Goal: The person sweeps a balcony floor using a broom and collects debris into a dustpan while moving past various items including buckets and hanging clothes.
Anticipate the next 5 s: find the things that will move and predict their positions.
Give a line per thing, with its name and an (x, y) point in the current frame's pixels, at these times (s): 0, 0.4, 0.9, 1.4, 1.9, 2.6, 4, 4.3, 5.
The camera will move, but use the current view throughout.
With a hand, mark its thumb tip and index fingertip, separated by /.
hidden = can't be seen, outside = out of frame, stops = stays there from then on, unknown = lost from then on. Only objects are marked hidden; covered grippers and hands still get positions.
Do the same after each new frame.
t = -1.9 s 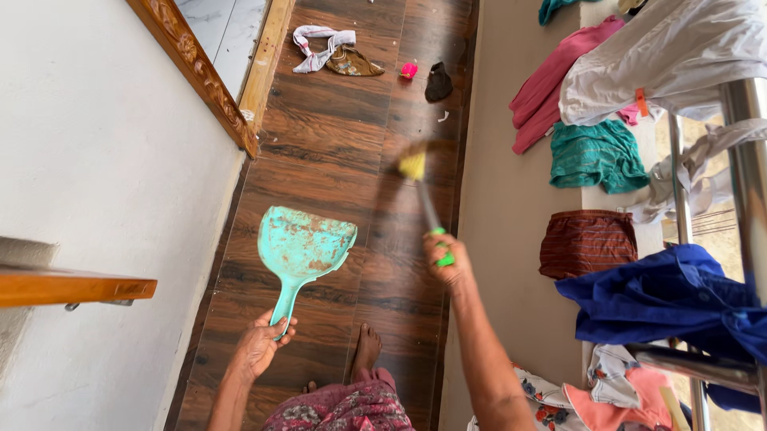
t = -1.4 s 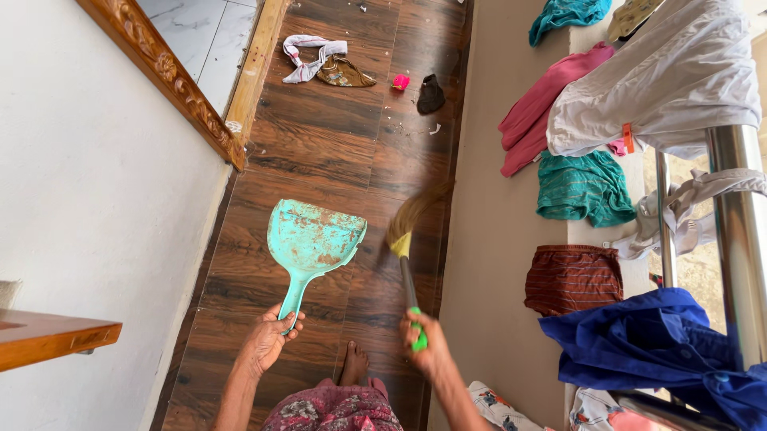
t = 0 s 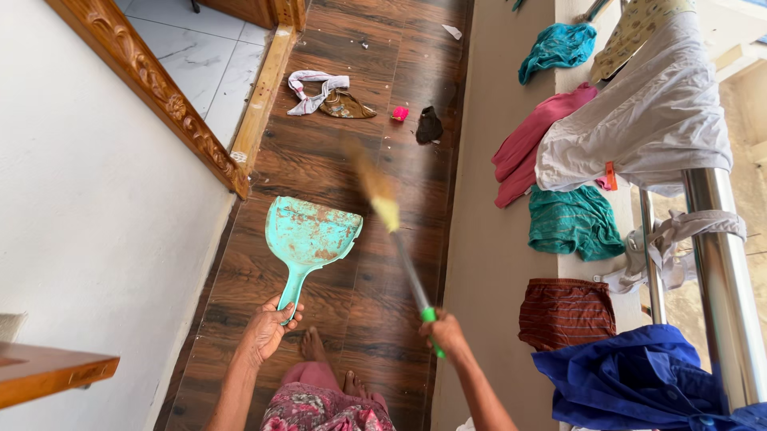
turquoise dustpan: (308, 239) (315, 241) (251, 240) (223, 260) (220, 262) (250, 261) (267, 253) (256, 253) (260, 262)
grass broom with green grip: (395, 236) (390, 234) (293, 263) (265, 195) (331, 131) (359, 219) (370, 276) (378, 186) (392, 242)
long white cloth rag: (315, 90) (315, 90) (315, 90) (236, 81) (281, 68) (327, 73) stops
brown cloth rag: (345, 107) (345, 107) (345, 107) (345, 107) (300, 121) (322, 116) (298, 119) stops
left hand: (293, 304)/(299, 299) (297, 306)/(301, 304) (243, 309)/(248, 303) (223, 332)/(230, 323) (216, 342)/(222, 331) (241, 339)/(247, 332) (251, 324)/(257, 320) (239, 328)/(247, 322) (244, 337)/(250, 330)
right hand: (423, 326)/(427, 310) (404, 308)/(404, 308) (333, 317)/(332, 308) (307, 278)/(306, 269) (342, 182)/(343, 183) (387, 280)/(388, 280) (373, 334)/(376, 338) (405, 223)/(402, 226) (422, 305)/(421, 316)

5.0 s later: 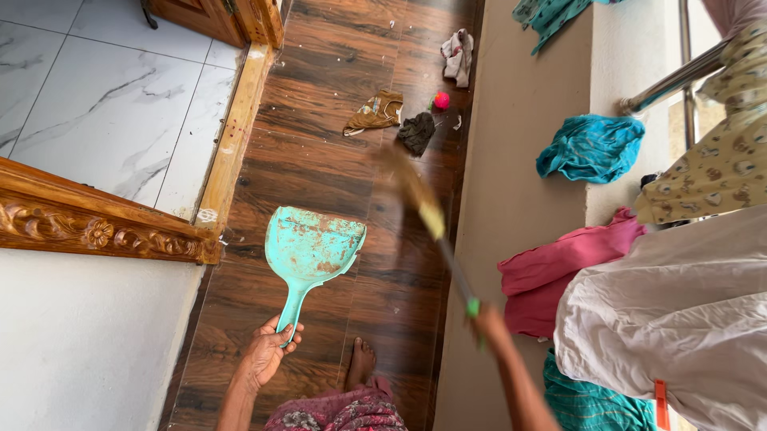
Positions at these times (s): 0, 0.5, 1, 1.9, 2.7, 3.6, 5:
turquoise dustpan: (312, 250) (311, 255) (320, 254) (308, 253) (302, 245) (301, 238) (313, 218)
grass broom with green grip: (441, 239) (442, 177) (426, 193) (393, 198) (427, 232) (439, 172) (395, 243)
long white cloth rag: (458, 56) (458, 56) (458, 56) (458, 56) (458, 56) (444, 81) (459, 109)
brown cloth rag: (376, 113) (376, 113) (405, 127) (406, 103) stops
small bright pink object: (441, 101) (457, 89) (448, 125) (448, 125) (448, 125) (422, 94) (413, 32)
dark cloth rag: (416, 133) (452, 36) (418, 61) stops
left hand: (293, 324)/(299, 317) (293, 328)/(300, 323) (297, 327)/(304, 320) (285, 327)/(292, 319) (281, 319)/(286, 314) (274, 312)/(281, 305) (279, 282)/(287, 279)
right hand: (469, 307)/(467, 319) (459, 284)/(457, 272) (430, 262)/(434, 258) (396, 286)/(403, 276) (398, 324)/(403, 317) (414, 232)/(415, 228) (340, 285)/(343, 287)

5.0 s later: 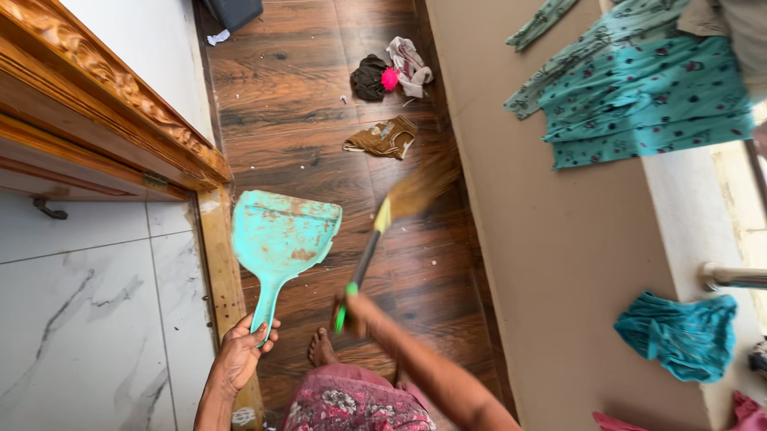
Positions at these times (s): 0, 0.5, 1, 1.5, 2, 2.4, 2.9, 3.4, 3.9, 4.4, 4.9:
turquoise dustpan: (282, 239) (281, 233) (262, 236) (275, 228) (260, 237) (246, 241) (266, 238) (256, 245) (252, 244) (246, 248) (237, 261)
grass broom with green grip: (378, 233) (412, 187) (400, 120) (357, 218) (397, 169) (387, 271) (361, 184) (339, 202) (308, 235) (308, 188) (271, 209)
long white cloth rag: (410, 66) (415, 41) (405, 41) (361, 23) stops
brown cloth rag: (383, 138) (366, 94) (357, 108) (357, 108) (300, 46) (277, 103) stops
small bright pink object: (389, 79) (389, 79) (389, 79) (389, 79) (289, 61) (276, 71) stops
dark cloth rag: (368, 79) (368, 79) (368, 79) (368, 79) (336, 48) (371, 17) stops
white paper scrap: hidden (400, 16) (405, 13) (362, 37) hidden hidden hidden hidden hidden hidden hidden
small crumpled white paper: (218, 37) (218, 37) (218, 37) (218, 37) (218, 37) (218, 37) (218, 37) (218, 37) (218, 37) (218, 37) (180, 106)
left hand: (268, 323)/(275, 314) (266, 319)/(274, 311) (250, 327)/(257, 317) (262, 317)/(271, 311) (249, 326)/(258, 320) (242, 327)/(249, 316) (259, 324)/(265, 316) (254, 329)/(262, 319) (251, 329)/(258, 318) (246, 340)/(253, 331) (232, 356)/(238, 344)
right hand: (332, 295)/(336, 296) (406, 278)/(406, 279) (401, 195)/(405, 194) (339, 303)/(339, 305) (417, 277)/(417, 275) (444, 363)/(439, 362) (392, 293)/(398, 288) (355, 269)/(359, 271) (324, 260)/(328, 262) (351, 279)/(351, 280) (333, 297)/(335, 293)

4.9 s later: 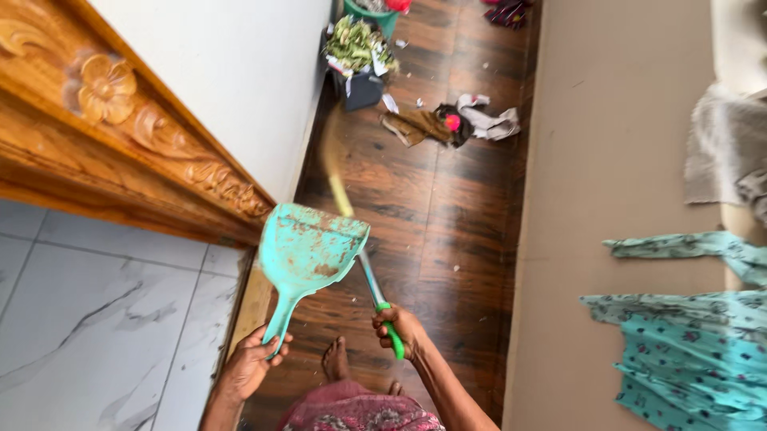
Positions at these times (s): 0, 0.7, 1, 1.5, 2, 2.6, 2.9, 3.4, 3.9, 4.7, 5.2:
turquoise dustpan: (308, 253) (318, 260) (341, 248) (345, 251) (347, 248) (347, 247) (345, 242) (353, 239) (351, 244) (360, 243) (359, 245)
grass broom with green grip: (348, 215) (437, 185) (437, 262) (513, 168) (476, 210) (430, 267) (475, 189) (442, 299) (440, 214) (407, 256) (455, 211)
long white cloth rag: (489, 121) (489, 121) (489, 121) (512, 150) (512, 120) (501, 86) stops
brown cloth rag: (416, 127) (427, 132) (424, 137) (452, 98) (446, 108) (446, 108) (446, 108) (446, 108) (445, 125) (478, 157) (478, 157)
small crumpled white paper: (389, 103) (452, 101) (494, 74) (494, 74) (494, 74) hidden hidden hidden hidden hidden hidden
left hand: (279, 338)/(287, 329) (289, 341)/(298, 335) (310, 324)/(319, 320) (314, 326)/(323, 322) (312, 326)/(321, 321) (314, 322)/(324, 317) (312, 320)/(321, 317) (320, 315)/(329, 311) (321, 317)/(330, 313) stops
right hand: (380, 313)/(382, 310) (455, 269)/(454, 267) (477, 350)/(484, 331) (502, 274)/(505, 258) (471, 253)/(471, 254) (408, 316)/(410, 320) (472, 282)/(473, 281) (475, 412)/(486, 382) (443, 316)/(447, 308) (429, 339)/(431, 325) (452, 306)/(457, 286)

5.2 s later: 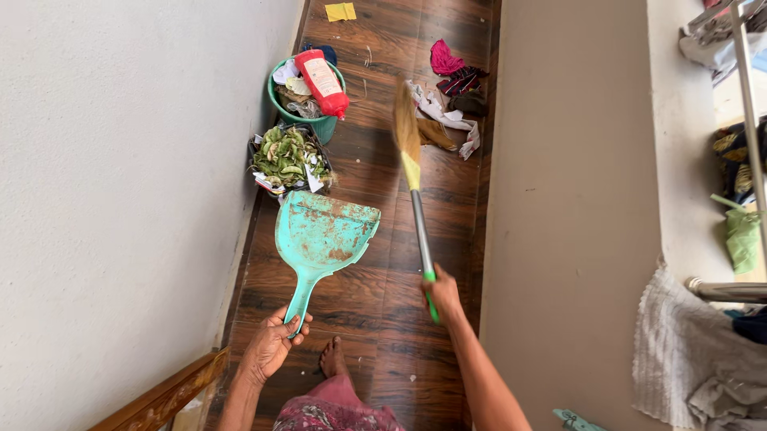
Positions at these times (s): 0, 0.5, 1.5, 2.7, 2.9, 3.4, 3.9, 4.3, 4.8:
turquoise dustpan: (322, 238) (328, 237) (317, 239) (304, 239) (301, 239) (291, 251) (280, 260) (272, 250) (266, 243)
grass broom with green grip: (415, 192) (430, 212) (434, 183) (389, 231) (399, 175) (345, 225) (314, 224) (300, 184) (320, 99)
long white cloth rag: (446, 116) (446, 116) (423, 53) (354, 60) stops
brown cloth rag: (434, 134) (412, 128) (400, 131) (366, 114) (361, 99) (335, 129) stops
magenta cloth: (445, 57) (445, 57) (433, 70) (375, 94) stops
dark striped cloth: (463, 81) (463, 81) (431, 94) (415, 139) stops
small clear plastic bottle: hidden hidden hidden hidden hidden hidden (188, 136) (210, 55) outside
dark blue sock: (325, 54) (325, 54) (325, 54) (325, 54) (325, 54) (325, 54) (325, 54) (200, 42) outside
yellow packet: (340, 12) (340, 12) (340, 12) (340, 12) (340, 12) (340, 12) (340, 12) (216, 44) outside
piece of string: hidden hidden (319, 119) (319, 119) (319, 119) (319, 119) (309, 96) (327, 90) (327, 90)
left hand: (298, 316)/(308, 312) (301, 312)/(309, 311) (291, 316)/(300, 311) (279, 322)/(287, 317) (278, 321)/(289, 318) (265, 333)/(275, 326) (255, 343)/(265, 336) (256, 340)/(266, 331) (255, 336)/(264, 327)
right hand: (424, 285)/(427, 264) (444, 305)/(454, 285) (432, 270)/(429, 270) (422, 297)/(420, 304) (411, 265)/(422, 244) (386, 287)/(385, 275) (380, 292)/(380, 267) (350, 273)/(352, 240) (344, 166)/(349, 155)

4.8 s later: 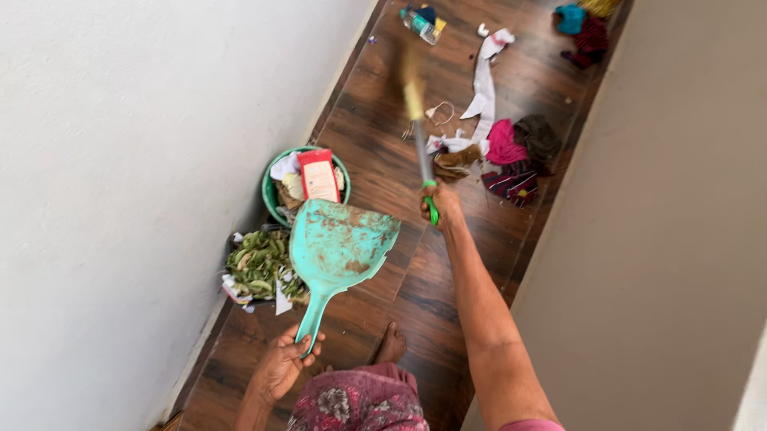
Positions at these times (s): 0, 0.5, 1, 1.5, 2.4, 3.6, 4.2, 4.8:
turquoise dustpan: (338, 249) (338, 247) (355, 238) (367, 230) (373, 214) (367, 237) (353, 240) (340, 238)
grass broom with green grip: (417, 122) (390, 194) (452, 211) (514, 206) (485, 168) (456, 261) (519, 175) (426, 258)
long white cloth rag: (483, 96) (483, 96) (493, 109) (511, 89) (498, 74) stops
brown cloth rag: (457, 163) (457, 163) (457, 163) (536, 139) (563, 77) stops
dark cloth rag: (537, 136) (537, 136) (537, 136) (537, 136) (546, 100) (532, 85) stops
magenta cloth: (505, 142) (505, 142) (505, 142) (505, 126) (505, 106) (501, 107) (508, 108) (512, 119)
dark striped cloth: (513, 183) (513, 183) (513, 183) (513, 183) (522, 135) (526, 48) stops
left hand: (309, 336)/(318, 330) (312, 331)/(320, 319) (319, 314)/(329, 311) (326, 304)/(336, 298) (338, 288)/(347, 283) (326, 310)/(336, 307) (316, 312)/(326, 310) (306, 315)/(315, 307)
right hand: (424, 190)/(429, 180) (438, 267)/(439, 256) (482, 323)/(492, 300) (496, 299)/(514, 282) (503, 200)/(501, 191) (446, 363)/(445, 363) (468, 291)/(462, 291) (441, 358)/(437, 359)

